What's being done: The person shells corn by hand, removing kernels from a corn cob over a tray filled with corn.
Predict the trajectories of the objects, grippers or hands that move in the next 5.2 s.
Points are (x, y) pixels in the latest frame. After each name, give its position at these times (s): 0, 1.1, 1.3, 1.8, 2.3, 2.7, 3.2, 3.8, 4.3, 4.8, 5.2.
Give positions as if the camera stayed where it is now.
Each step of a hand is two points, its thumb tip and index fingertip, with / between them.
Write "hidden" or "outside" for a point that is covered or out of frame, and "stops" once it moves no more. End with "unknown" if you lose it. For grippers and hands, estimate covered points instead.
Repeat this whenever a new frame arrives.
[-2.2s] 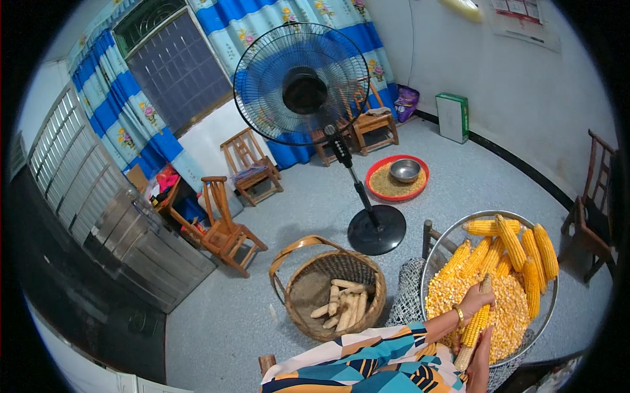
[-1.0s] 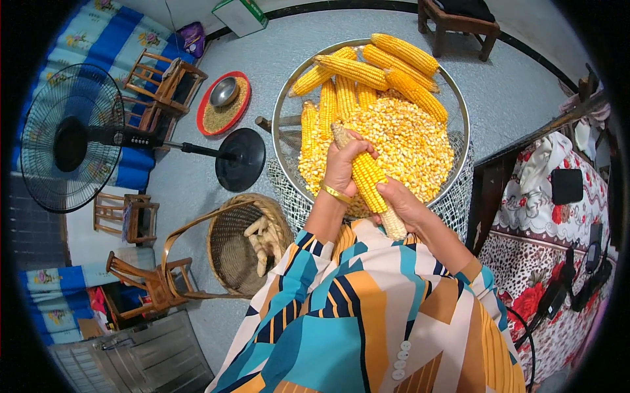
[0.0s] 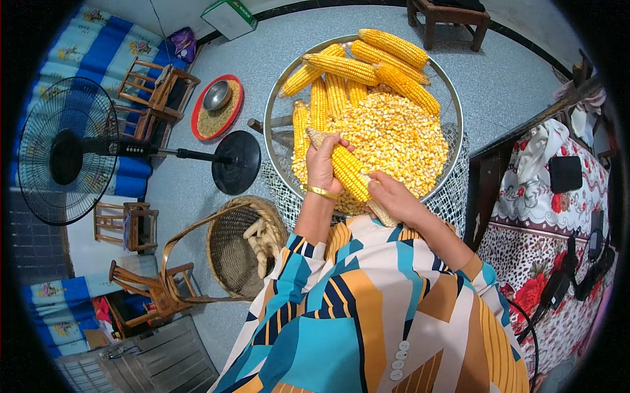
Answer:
partly shelled corn cob: (350, 175) (354, 155) (363, 163) (372, 172) (381, 171) (369, 156) (379, 162) stops
left hand: (337, 134)/(337, 136) (362, 111)/(358, 110) (402, 163)/(402, 150) (387, 232)/(394, 225) (336, 124)/(335, 114) (347, 112)/(355, 111) (367, 144)/(378, 148) (363, 148)/(379, 154) (361, 151)/(375, 150) (366, 155)/(372, 156) (371, 157)/(379, 153)
right hand: (371, 180)/(364, 187) (387, 156)/(375, 154) (393, 140)/(380, 143) (389, 169)/(364, 173) (408, 157)/(363, 167) (386, 161)/(365, 175) (396, 166)/(374, 183) stops

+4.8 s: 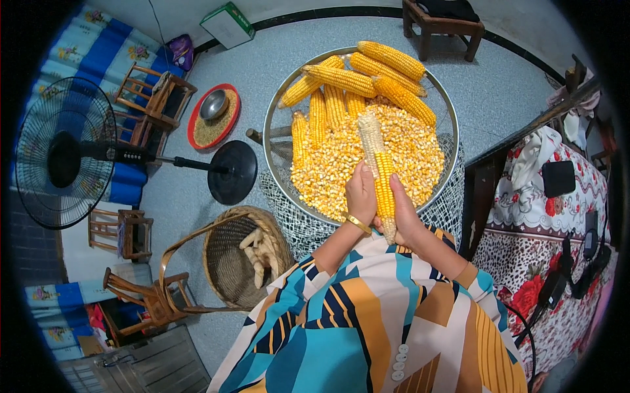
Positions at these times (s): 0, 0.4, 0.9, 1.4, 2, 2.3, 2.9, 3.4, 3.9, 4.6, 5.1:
left hand: (366, 166)/(371, 167) (371, 168)/(378, 164) (361, 166)/(364, 155) (357, 147)/(377, 151) (358, 156)/(380, 160) (361, 158)/(377, 166) (375, 165)/(385, 171) (364, 164)/(376, 166) (363, 152)/(375, 157) (356, 156)/(376, 162) (366, 161)/(376, 172)

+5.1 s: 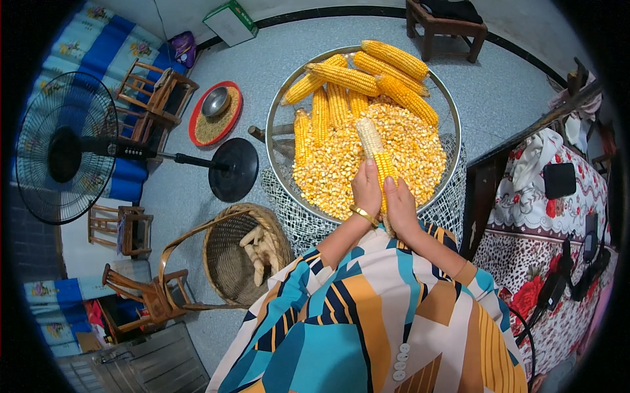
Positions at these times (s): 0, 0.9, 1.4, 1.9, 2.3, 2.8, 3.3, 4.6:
left hand: (368, 160)/(377, 171) (358, 163)/(374, 167) (358, 152)/(371, 159) (351, 156)/(371, 161) (365, 159)/(378, 167) (377, 166)/(386, 172) (355, 159)/(375, 161) (368, 162)/(380, 166)

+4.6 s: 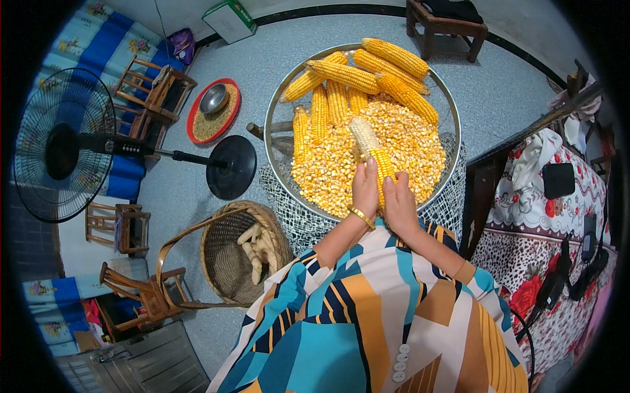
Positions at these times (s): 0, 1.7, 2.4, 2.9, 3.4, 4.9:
left hand: (368, 159)/(380, 164) (354, 154)/(371, 159) stops
right hand: (387, 179)/(394, 178) (380, 183)/(388, 178) (388, 175)/(375, 188) (394, 173)/(377, 186) (394, 175)/(380, 188) (380, 182)/(387, 185)

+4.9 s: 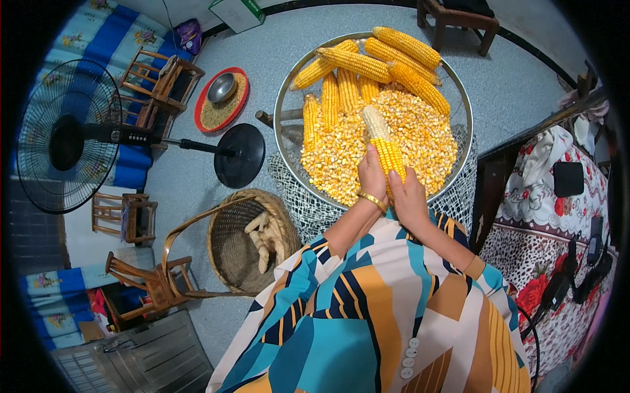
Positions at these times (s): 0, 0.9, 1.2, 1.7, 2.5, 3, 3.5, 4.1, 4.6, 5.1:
left hand: (369, 144)/(388, 149) (361, 142)/(380, 143) (371, 144)/(386, 145) (383, 149)/(391, 153) (377, 149)/(387, 154) (374, 151)/(385, 153) (382, 153)/(390, 159) (356, 138)/(378, 141) (358, 144)/(380, 143) (358, 147)/(375, 149)
right hand: (393, 171)/(399, 174) (402, 166)/(393, 176) (404, 164)/(392, 178) (406, 163)/(390, 177) (404, 164)/(390, 177) (404, 165)/(390, 179) (404, 165)/(394, 177) (390, 174)/(394, 177) stops

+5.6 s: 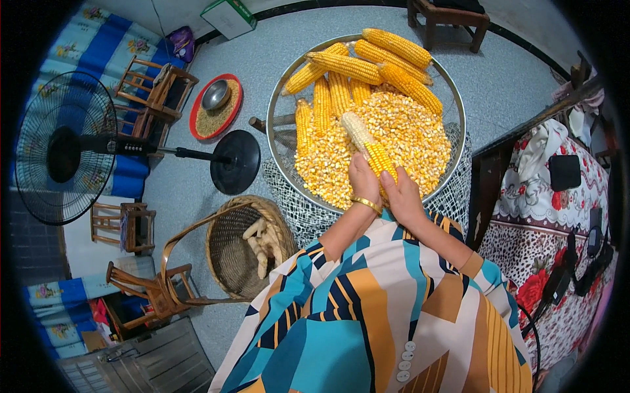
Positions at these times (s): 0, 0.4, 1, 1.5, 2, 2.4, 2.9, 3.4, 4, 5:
left hand: (356, 151)/(370, 152) (360, 152)/(373, 151) (350, 148)/(372, 148) (347, 144)/(367, 149) (359, 149)/(378, 152) (363, 148)/(379, 151) (374, 151)/(386, 155) (355, 142)/(372, 143) (355, 147)/(374, 149) (368, 151)/(378, 150)
right hand: (381, 173)/(390, 168) (387, 170)/(391, 173) (389, 170)/(392, 179) (381, 171)/(384, 185) (389, 167)/(381, 185) (390, 167)/(387, 182) (394, 166)/(389, 182) (387, 168)/(387, 177) (387, 170)/(389, 177) (392, 168)/(388, 183)

